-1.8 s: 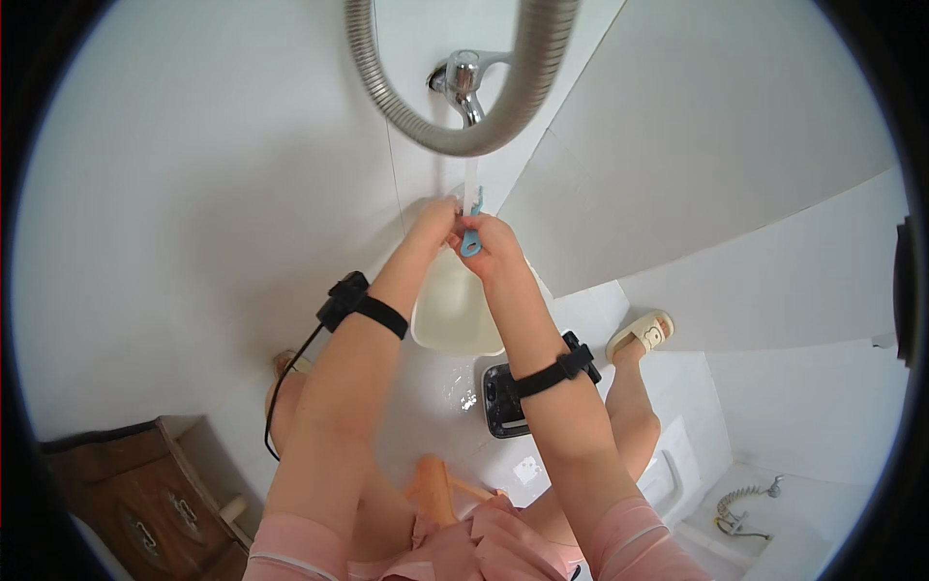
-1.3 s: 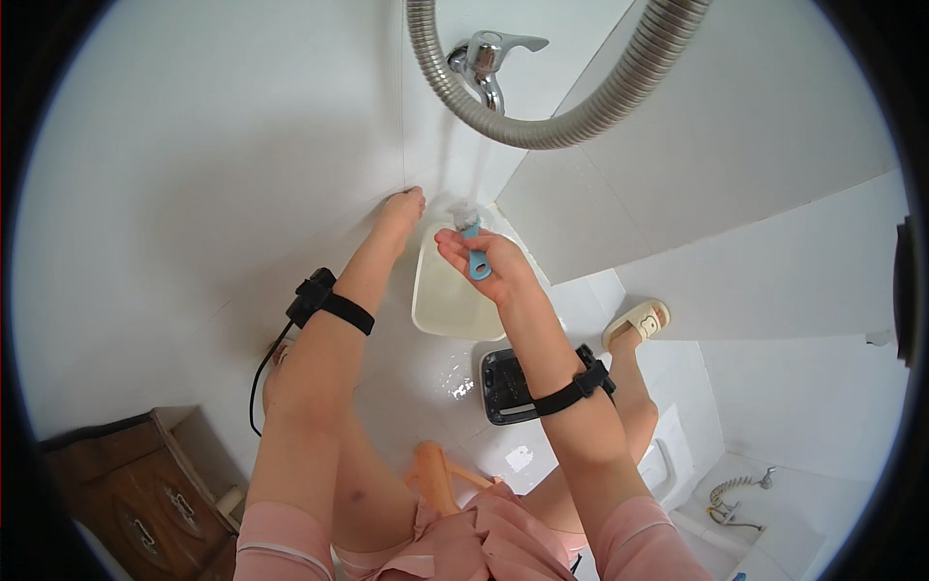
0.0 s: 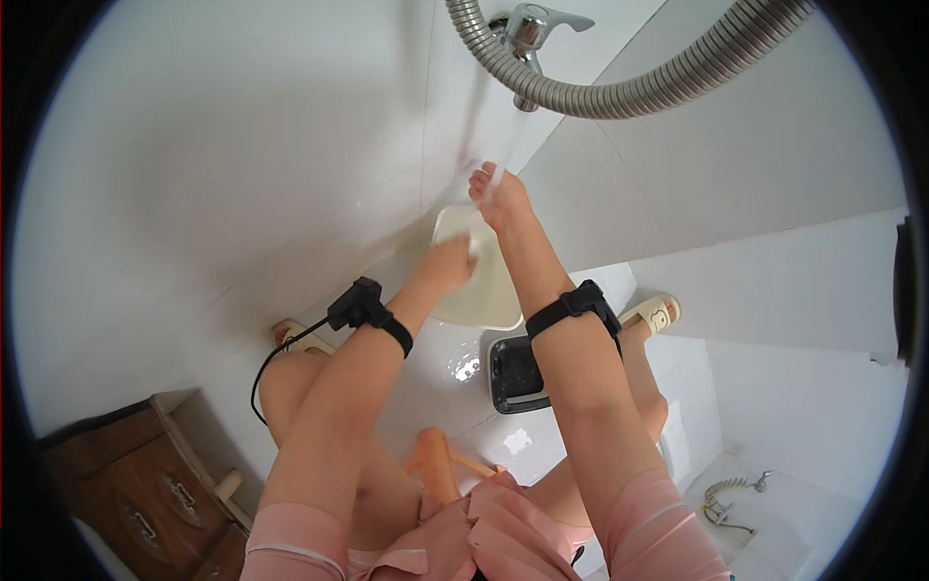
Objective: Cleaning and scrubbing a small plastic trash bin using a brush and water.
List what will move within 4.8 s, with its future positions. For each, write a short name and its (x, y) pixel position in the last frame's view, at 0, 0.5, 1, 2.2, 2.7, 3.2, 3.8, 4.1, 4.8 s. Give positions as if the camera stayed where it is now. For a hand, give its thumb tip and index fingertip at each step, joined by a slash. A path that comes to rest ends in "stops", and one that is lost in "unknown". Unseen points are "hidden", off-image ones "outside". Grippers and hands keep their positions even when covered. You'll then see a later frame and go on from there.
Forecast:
white plastic trash bin: (476, 276) (478, 278) (466, 263) (529, 258) (502, 250) (508, 273) (516, 272) (513, 245) (512, 252)
left hand: (459, 263)/(452, 246) (469, 264)/(467, 259) (396, 219)/(389, 227) (454, 260)/(444, 205) (410, 212)/(405, 204) (390, 220)/(405, 242) (419, 248)/(431, 267) (453, 267)/(432, 264) (443, 271)/(413, 250)
right hand: (472, 162)/(465, 170) (482, 263)/(480, 262) (534, 240)/(530, 242) (589, 259)/(587, 239) (575, 228)/(571, 210) (566, 241)/(560, 230) (576, 220)/(560, 225) (576, 222)/(562, 223) (573, 216)/(563, 214)

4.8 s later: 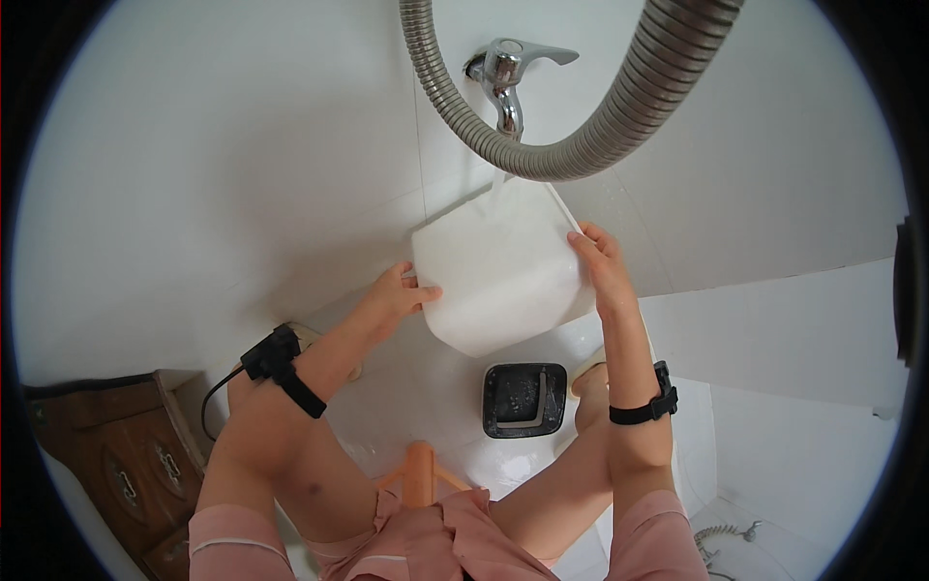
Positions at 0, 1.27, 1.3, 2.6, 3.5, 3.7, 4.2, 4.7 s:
white plastic trash bin: (501, 266) (526, 256) (527, 255) (476, 301) (476, 301) (482, 298) (503, 294) (528, 320)
left hand: (436, 281)/(413, 259) (434, 233)/(437, 239) (440, 229)/(450, 237) (512, 201)/(525, 209) (502, 222)/(492, 230) (458, 248)/(442, 223) (440, 270)/(434, 246) (476, 282)/(482, 270)
right hand: (570, 233)/(563, 231) (615, 279)/(598, 266) (615, 283)/(598, 270) (509, 229)/(499, 226) (495, 220)/(478, 222) (497, 252)/(512, 238) (565, 291)/(560, 293) (589, 263)/(587, 265)

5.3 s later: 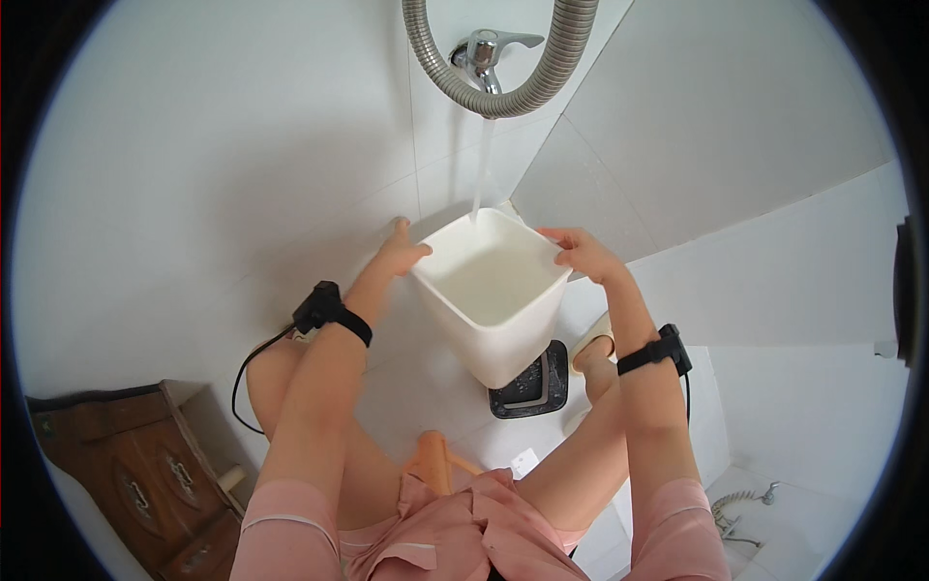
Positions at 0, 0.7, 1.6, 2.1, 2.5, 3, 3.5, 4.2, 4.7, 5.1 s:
white plastic trash bin: (492, 290) (497, 248) (477, 260) (488, 258) (470, 322) (460, 331) (679, 271) (641, 544) (560, 544) (552, 547)
left hand: (424, 255)/(413, 243) (456, 287)/(439, 256) (429, 290)/(417, 267) (437, 256)/(432, 245) (423, 235)/(414, 247) (400, 239)/(401, 247) (444, 226)/(440, 229) (466, 203)/(461, 201) (469, 182)/(463, 178) (461, 172)/(460, 175)
right hand: (560, 260)/(541, 238) (552, 272)/(556, 253) (541, 274)/(536, 260) (518, 253)/(530, 234) (519, 266)/(523, 284) (543, 268)/(528, 281) (741, 311)/(719, 295) (657, 545)/(663, 546) (544, 554)/(549, 549) (542, 557)/(557, 553)

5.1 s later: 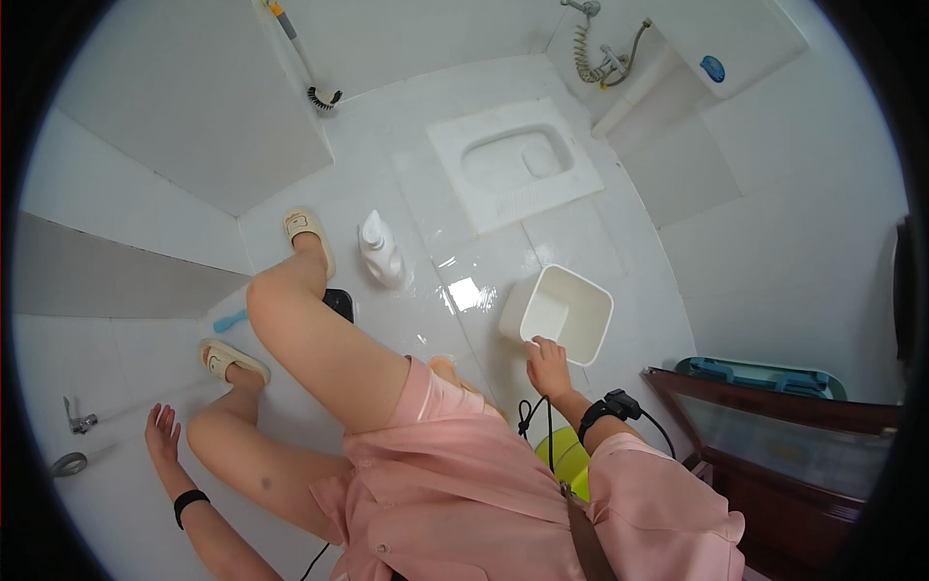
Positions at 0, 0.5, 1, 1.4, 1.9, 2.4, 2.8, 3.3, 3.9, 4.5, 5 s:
black and white bin lid: (338, 306) (338, 306) (338, 306) (338, 306) (338, 306) (338, 306) (346, 340) (299, 328) (181, 385) (207, 387) (217, 394)
left hand: (150, 409)/(158, 403) (151, 439)/(161, 440) (151, 468)/(155, 454) (157, 465)/(162, 452) (157, 466)/(162, 454) (151, 462)/(155, 451) (156, 463)/(161, 452) (154, 468)/(157, 457) (150, 443)/(152, 435) (148, 431)/(151, 424) (160, 429)/(162, 423)
right hand: (533, 363)/(531, 345) (513, 347)/(508, 339) (475, 298)/(471, 299) (422, 318)/(417, 320) (384, 337)/(381, 336) (377, 373)/(376, 368) (358, 398)/(348, 368) (267, 354)/(280, 336) (139, 412)/(148, 399) (117, 418)/(114, 407) (139, 394)/(137, 384)

